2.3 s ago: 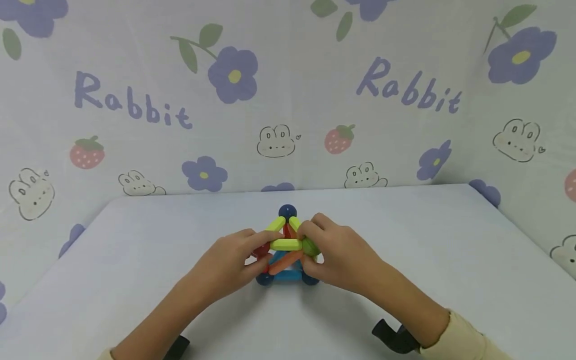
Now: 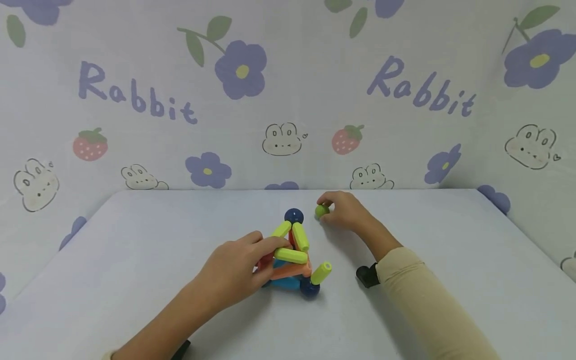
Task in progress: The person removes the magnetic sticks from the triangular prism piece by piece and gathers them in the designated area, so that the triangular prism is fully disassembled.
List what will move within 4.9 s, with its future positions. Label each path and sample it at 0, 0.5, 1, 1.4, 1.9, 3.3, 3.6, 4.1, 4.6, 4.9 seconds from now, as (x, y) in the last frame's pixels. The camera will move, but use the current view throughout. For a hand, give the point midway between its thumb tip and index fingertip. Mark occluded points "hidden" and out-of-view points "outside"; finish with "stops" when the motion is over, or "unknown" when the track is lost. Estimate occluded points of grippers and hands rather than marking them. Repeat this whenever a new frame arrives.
lime magnetic stick: (321, 273) (321, 273) (320, 277) (332, 288) (356, 271) (361, 235) stops
lime magnetic stick: (301, 237) (301, 237) (300, 237) (300, 238) (299, 238) (300, 234) (318, 238) (357, 240) (361, 247) (364, 245)
right hand: (322, 209) (326, 208) (325, 268) (333, 276) (357, 260) (303, 230) (320, 235) (355, 238) (362, 243) (364, 240)

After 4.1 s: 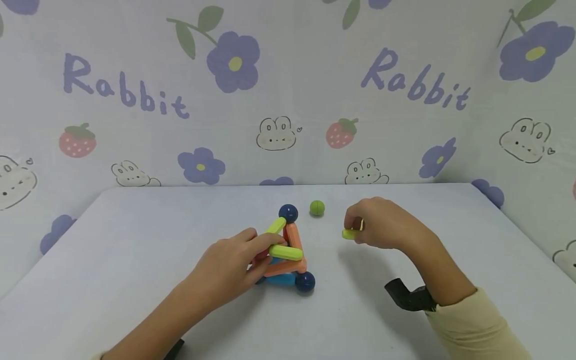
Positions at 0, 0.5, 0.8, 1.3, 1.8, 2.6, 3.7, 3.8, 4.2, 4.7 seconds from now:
lime magnetic stick: (353, 234) (357, 242) (360, 240) (359, 237) (362, 240) stops
lime magnetic stick: (286, 253) (286, 253) (287, 253) (287, 253) (287, 253) (285, 251) (357, 254) (362, 255) (374, 255) (369, 249)
right hand: (350, 232) (358, 237) (360, 234) (354, 230) (356, 233) (292, 250) (358, 249) (362, 249) (373, 250) (370, 243)

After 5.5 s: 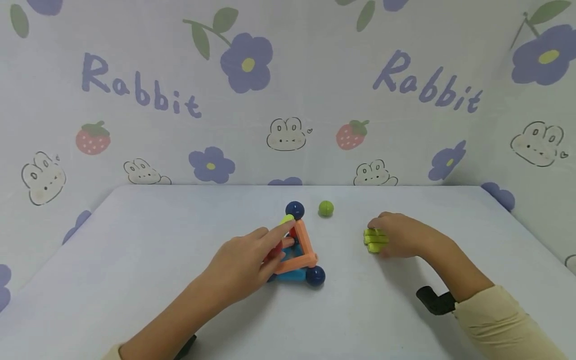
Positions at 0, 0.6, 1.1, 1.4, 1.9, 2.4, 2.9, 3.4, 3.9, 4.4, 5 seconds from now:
long orange magnetic stick: (294, 263) (294, 263) (294, 275) (300, 294) (384, 254) (422, 240) (418, 232) stops
right hand: (370, 237) (339, 239) (308, 275) (316, 281) (389, 247) (422, 237) (418, 228) (361, 225) (302, 238) (299, 243) (311, 232)

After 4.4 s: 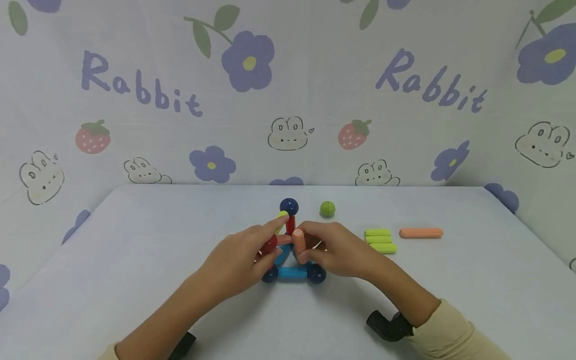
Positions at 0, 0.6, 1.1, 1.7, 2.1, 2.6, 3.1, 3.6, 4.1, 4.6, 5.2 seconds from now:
lime magnetic stick: (282, 215) (283, 216) (284, 217) (284, 217) (283, 217) (284, 217) (290, 222) (292, 235) stops
long orange magnetic stick: (300, 245) (315, 234) (340, 241) (393, 239) (427, 249) (421, 242) (424, 242) stops
dark blue magnetic ball: (289, 207) (290, 209) (292, 210) (292, 209) (292, 210) (293, 210) (302, 214) (314, 225) (318, 204) (345, 197) (346, 208)
magnetic frame with blue triangular base: (292, 261) (293, 261) (294, 262) (294, 262) (293, 262) (294, 262) (295, 265) (297, 272) stops
left hand: (289, 232) (290, 233) (291, 233) (290, 234) (291, 234) (290, 234) (294, 238) (290, 241) stops
right hand: (301, 243) (313, 233) (337, 237) (389, 234) (420, 242) (416, 237) (393, 230) (313, 222) (313, 203) (345, 193) (349, 205)

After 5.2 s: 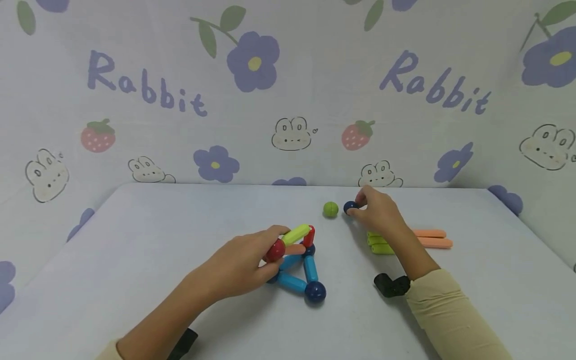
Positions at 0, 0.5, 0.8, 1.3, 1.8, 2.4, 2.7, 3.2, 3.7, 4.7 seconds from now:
lime magnetic stick: (296, 234) (296, 234) (296, 234) (295, 234) (296, 238) (335, 276) (377, 276) (388, 267) (384, 260) (380, 259)
dark blue magnetic ball: (351, 208) (345, 206) (328, 199) stops
right hand: (352, 205) (350, 210) (352, 210) (344, 203) (298, 237) (334, 269) (372, 271) (386, 261) (385, 252) (278, 250)

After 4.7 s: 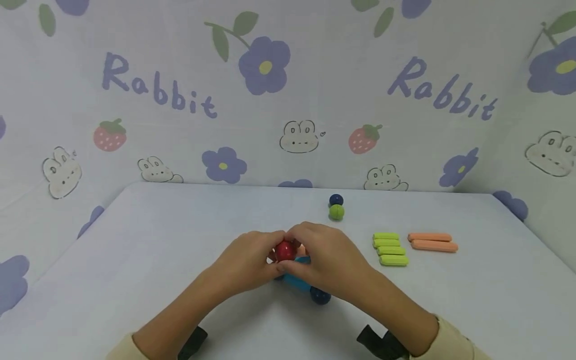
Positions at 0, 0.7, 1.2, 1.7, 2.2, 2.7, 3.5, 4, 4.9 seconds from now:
dark blue magnetic ball: (336, 200) (336, 200) (336, 200) (336, 200) (336, 200) (342, 200) (366, 202) (372, 212) (373, 213)
red magnetic ball: (285, 251) (320, 204) (353, 200) (356, 212) stops
right hand: (287, 250) (320, 202) (348, 197) (351, 207) (351, 198) (343, 200) (367, 199) (366, 209) (322, 233)

